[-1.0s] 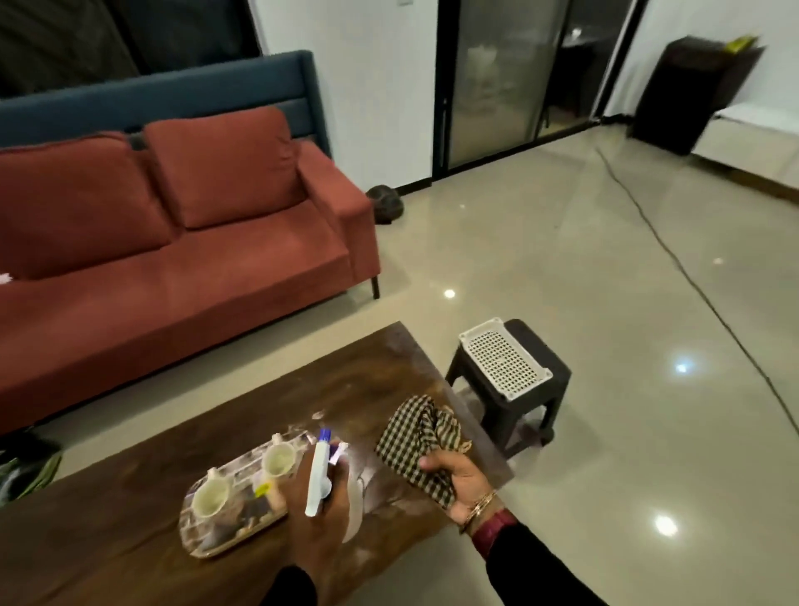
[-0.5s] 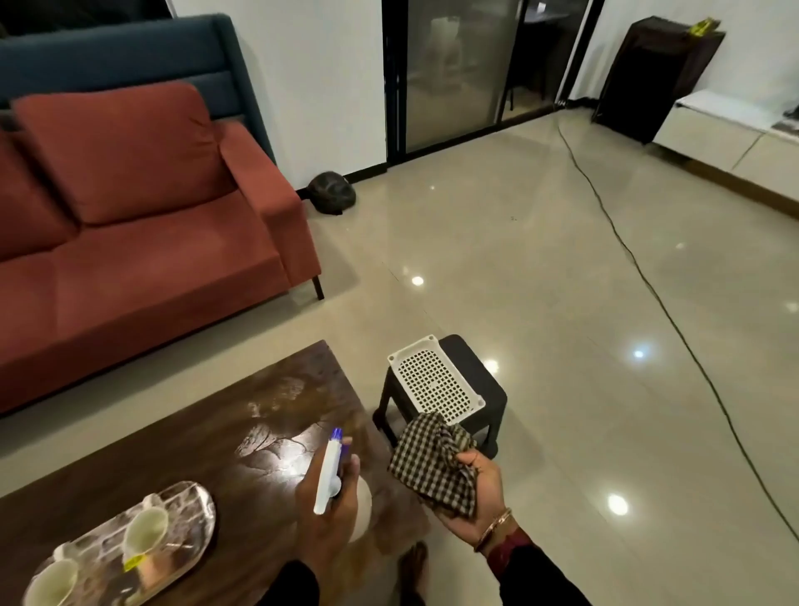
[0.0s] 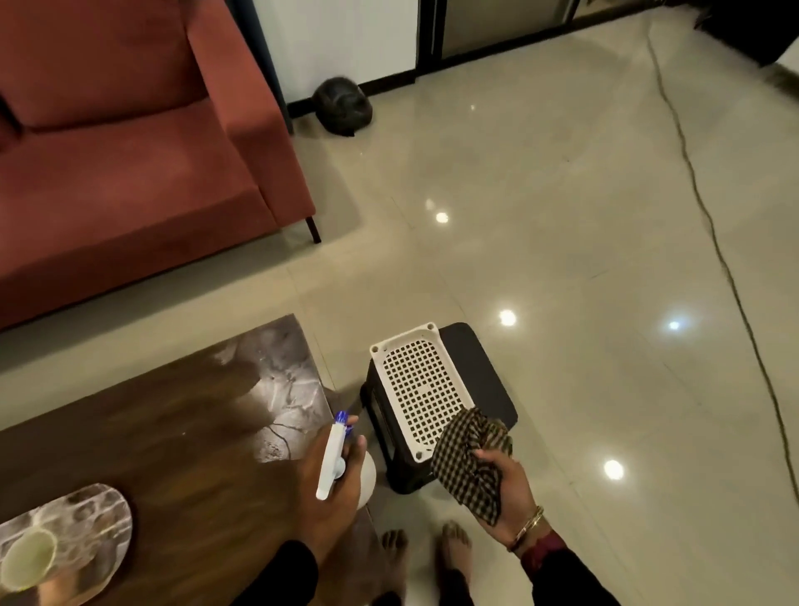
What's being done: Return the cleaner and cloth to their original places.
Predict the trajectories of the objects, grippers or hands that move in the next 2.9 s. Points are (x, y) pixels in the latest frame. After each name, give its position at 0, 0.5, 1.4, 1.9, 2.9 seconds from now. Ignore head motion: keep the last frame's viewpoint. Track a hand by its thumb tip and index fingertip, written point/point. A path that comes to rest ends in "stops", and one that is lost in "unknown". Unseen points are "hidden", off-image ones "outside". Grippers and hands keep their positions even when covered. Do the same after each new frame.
white spray bottle with blue nozzle: (346, 467) (384, 430) (405, 355) stops
checkered cloth: (471, 460) (434, 396) (427, 405) (432, 403) (424, 406)
left hand: (365, 448)/(359, 426) (391, 408)/(384, 401) (417, 337)/(406, 327) (426, 335)/(404, 320) (397, 418)/(369, 396)
right hand: (475, 455)/(460, 439) (436, 415)/(427, 387) (405, 435)/(412, 396) (405, 435)/(412, 396) (407, 437)/(418, 399)

